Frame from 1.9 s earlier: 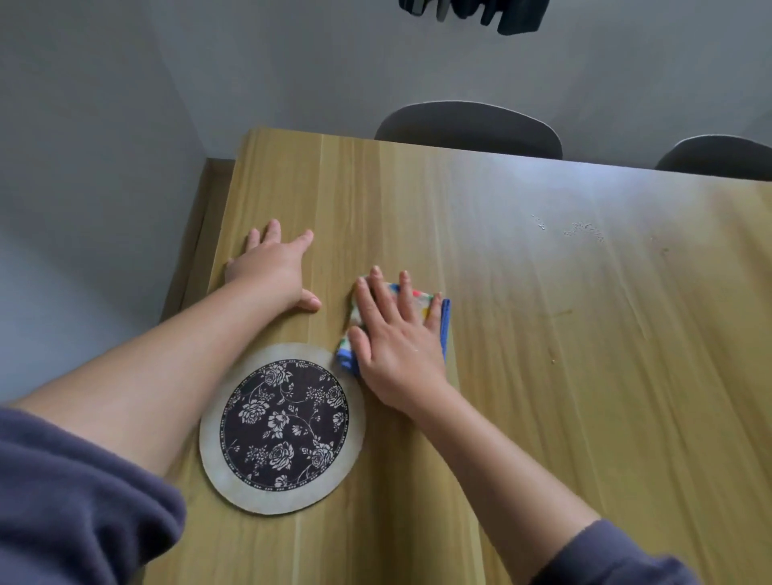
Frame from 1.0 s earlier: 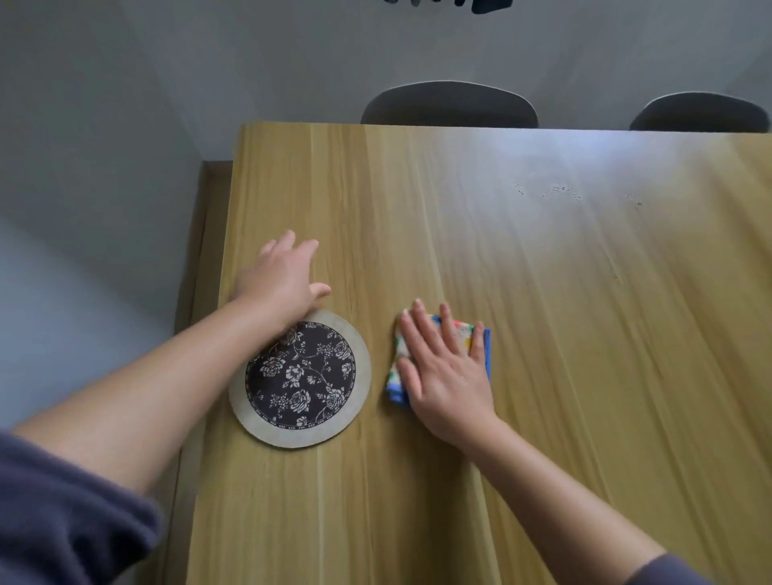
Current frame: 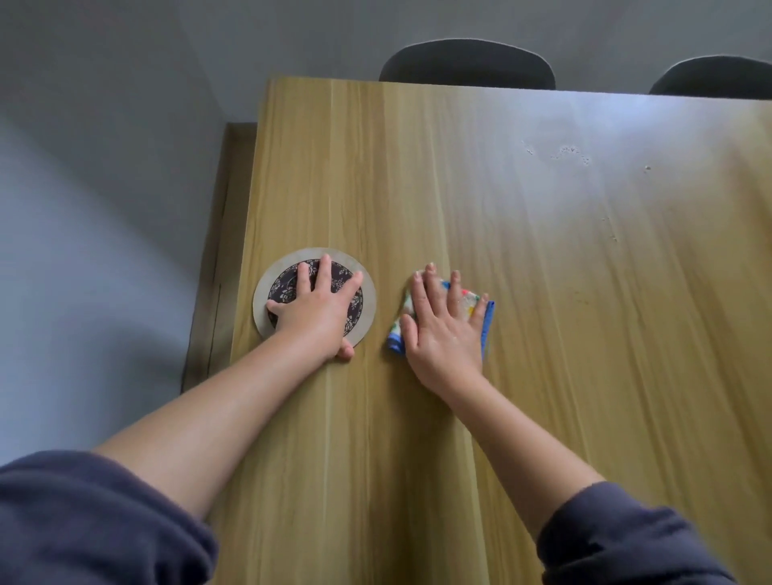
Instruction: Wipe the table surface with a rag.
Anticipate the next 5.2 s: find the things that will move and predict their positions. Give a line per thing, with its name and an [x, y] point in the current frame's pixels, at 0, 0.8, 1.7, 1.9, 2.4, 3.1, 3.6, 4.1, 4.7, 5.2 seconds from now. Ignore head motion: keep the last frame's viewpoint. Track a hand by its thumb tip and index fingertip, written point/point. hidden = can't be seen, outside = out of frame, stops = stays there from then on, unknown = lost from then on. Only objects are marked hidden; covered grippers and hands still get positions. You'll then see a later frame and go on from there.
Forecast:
colorful folded rag with blue trim: [443, 321] [446, 417] [440, 480] [432, 483] [520, 542] [508, 426] [533, 400] [516, 468] [501, 335] [493, 223]
left hand: [346, 352]/[358, 272] [349, 352]/[355, 272] [334, 535]/[328, 402] [329, 535]/[327, 403] [328, 540]/[322, 407] [326, 534]/[321, 407] [405, 448]/[376, 371] [412, 443]/[404, 344] [417, 407]/[397, 346] [441, 280]/[420, 208]
right hand: [408, 312]/[419, 271] [405, 420]/[407, 365] [396, 484]/[401, 426] [386, 476]/[401, 417] [479, 536]/[496, 476] [475, 420]/[486, 371] [498, 393]/[499, 346] [476, 475]/[458, 422] [470, 337]/[455, 297] [466, 223]/[455, 193]

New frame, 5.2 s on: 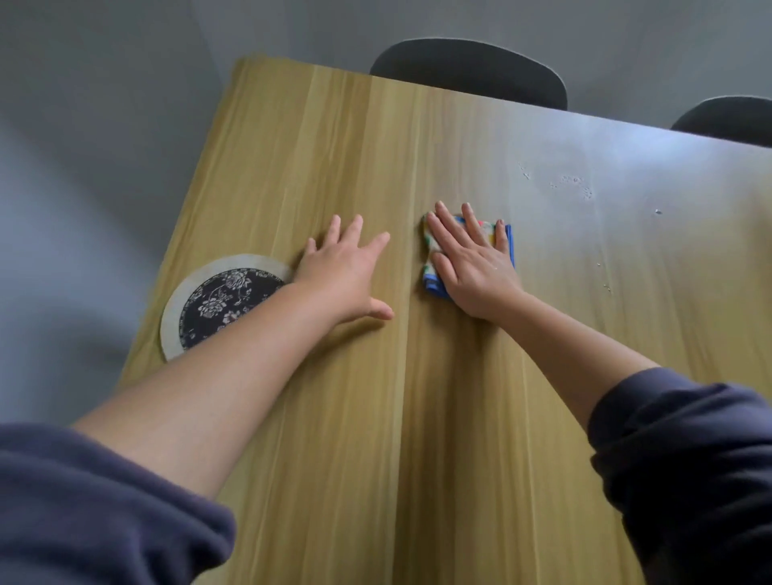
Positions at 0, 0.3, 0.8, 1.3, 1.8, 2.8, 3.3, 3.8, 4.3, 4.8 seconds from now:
colorful folded rag with blue trim: [469, 255] [472, 209] [479, 129] [561, 140] [485, 180] [546, 214] [481, 257] [626, 297] [499, 333] [599, 346]
left hand: [395, 314]/[385, 226] [416, 287]/[406, 199] [411, 293]/[404, 206] [410, 296]/[403, 207] [413, 292]/[405, 205] [410, 292]/[403, 205] [408, 290]/[401, 207] [406, 290]/[401, 205] [412, 285]/[393, 221] [435, 469]/[436, 344]
right hand: [437, 250]/[430, 214] [442, 198]/[438, 166] [457, 112]/[461, 92] [543, 121]/[551, 106] [456, 171]/[455, 142] [520, 200]/[528, 169] [450, 243]/[462, 206] [604, 275]/[626, 251] [466, 324]/[472, 279] [573, 328]/[590, 295]

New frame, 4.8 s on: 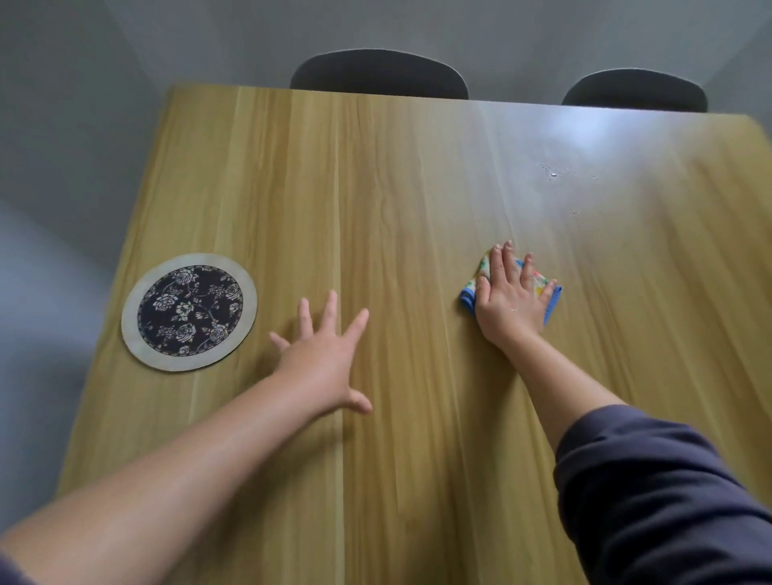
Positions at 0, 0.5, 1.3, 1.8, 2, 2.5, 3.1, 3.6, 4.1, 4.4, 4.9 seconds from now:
colorful folded rag with blue trim: [510, 291] [443, 346] [434, 410] [504, 441] [412, 492] [492, 515] [548, 545] [524, 555] [552, 478] [506, 330] [502, 445]
left hand: [373, 406]/[365, 305] [351, 440]/[359, 330] [353, 440]/[357, 332] [351, 439]/[350, 337] [352, 438]/[350, 336] [352, 436]/[343, 346] [353, 427]/[338, 365] [385, 457]/[370, 358] stops
right hand: [485, 279]/[498, 249] [412, 339]/[426, 298] [399, 404]/[414, 357] [475, 420]/[504, 385] [377, 483]/[401, 429] [459, 489]/[496, 450] [520, 517]/[556, 482] [492, 526]/[527, 485] [513, 476]/[512, 419] [475, 328]/[475, 289] [465, 456]/[449, 401]

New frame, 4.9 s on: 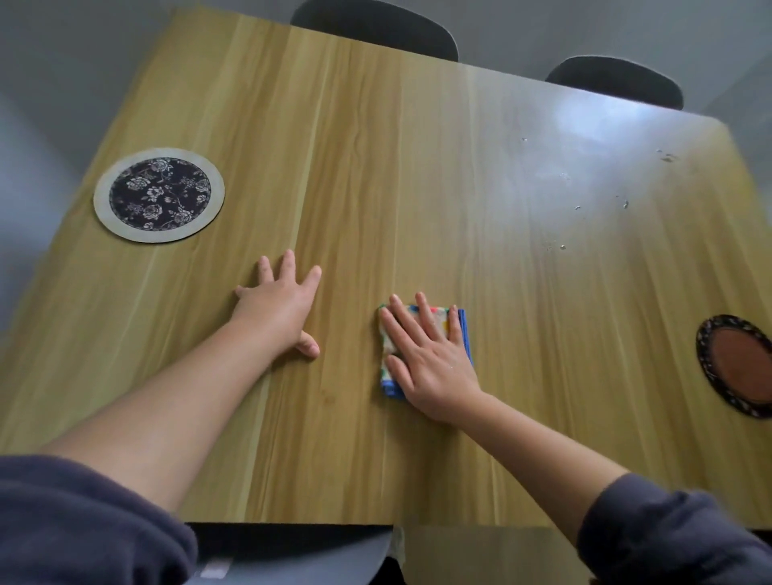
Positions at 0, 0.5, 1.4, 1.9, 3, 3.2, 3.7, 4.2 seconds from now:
colorful folded rag with blue trim: [426, 351] [422, 257] [422, 123] [422, 79] [468, 173] [468, 172] [471, 95] [455, 159]
left hand: [319, 351]/[314, 264] [334, 335]/[333, 254] [379, 185]/[363, 124] stops
right hand: [390, 354]/[386, 310] [391, 256]/[388, 221] [397, 114]/[395, 91] [401, 69]/[399, 52] [443, 167]/[442, 141] [444, 166]/[440, 142] [452, 84]/[453, 70] [429, 155]/[427, 128]

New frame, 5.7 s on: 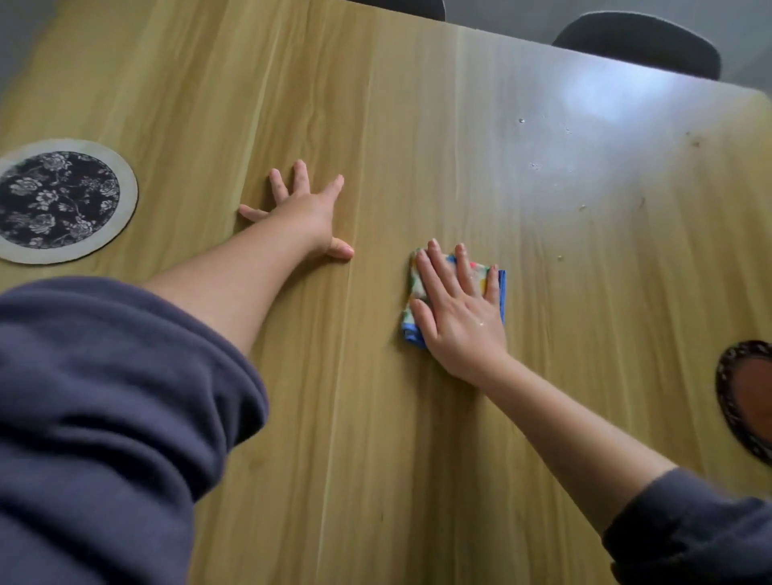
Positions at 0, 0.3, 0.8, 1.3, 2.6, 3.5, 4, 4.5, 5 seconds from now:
colorful folded rag with blue trim: [454, 302] [452, 352] [452, 353] [428, 529] [514, 449] [504, 233] [538, 344] [570, 466] [560, 317]
left hand: [353, 253]/[340, 174] [357, 257]/[337, 178] [366, 480]/[368, 368] [361, 481]/[368, 373] [360, 486]/[393, 350] [404, 369]/[402, 270] [404, 370]/[403, 271] [407, 367]/[403, 270] [396, 376]/[434, 269]
right hand: [416, 299]/[422, 253] [412, 349]/[420, 297] [411, 348]/[420, 297] [377, 528]/[391, 454] [471, 443]/[476, 382] [472, 227]/[474, 190] [501, 341]/[504, 294] [523, 457]/[532, 400] [524, 314]/[527, 270]

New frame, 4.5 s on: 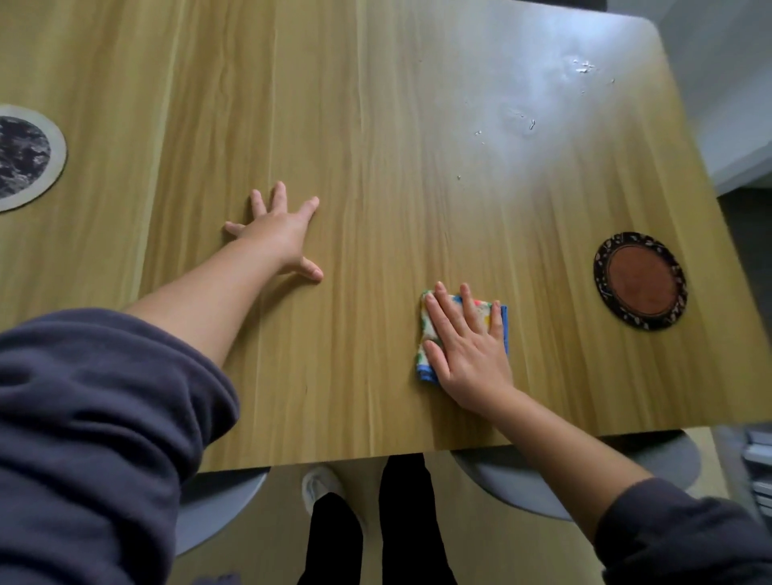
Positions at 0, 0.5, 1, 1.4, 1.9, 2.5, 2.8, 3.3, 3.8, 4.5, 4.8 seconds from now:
colorful folded rag with blue trim: [463, 341] [456, 227] [452, 141] [450, 167] [430, 128] [397, 39] [403, 80] [397, 64] [391, 11] [459, 25] [460, 57]
left hand: [325, 279]/[316, 198] [316, 287]/[344, 196] [322, 284]/[347, 183] [370, 190]/[350, 112] [366, 152]/[342, 77] stops
right hand: [426, 340]/[432, 294] [424, 226]/[428, 191] [422, 137]/[425, 108] [420, 167]/[417, 134] [401, 133]/[391, 99] [367, 34]/[365, 9] [372, 77]/[366, 48] [367, 57]/[361, 29] outside [437, 12]/outside [435, 49]/[439, 26]

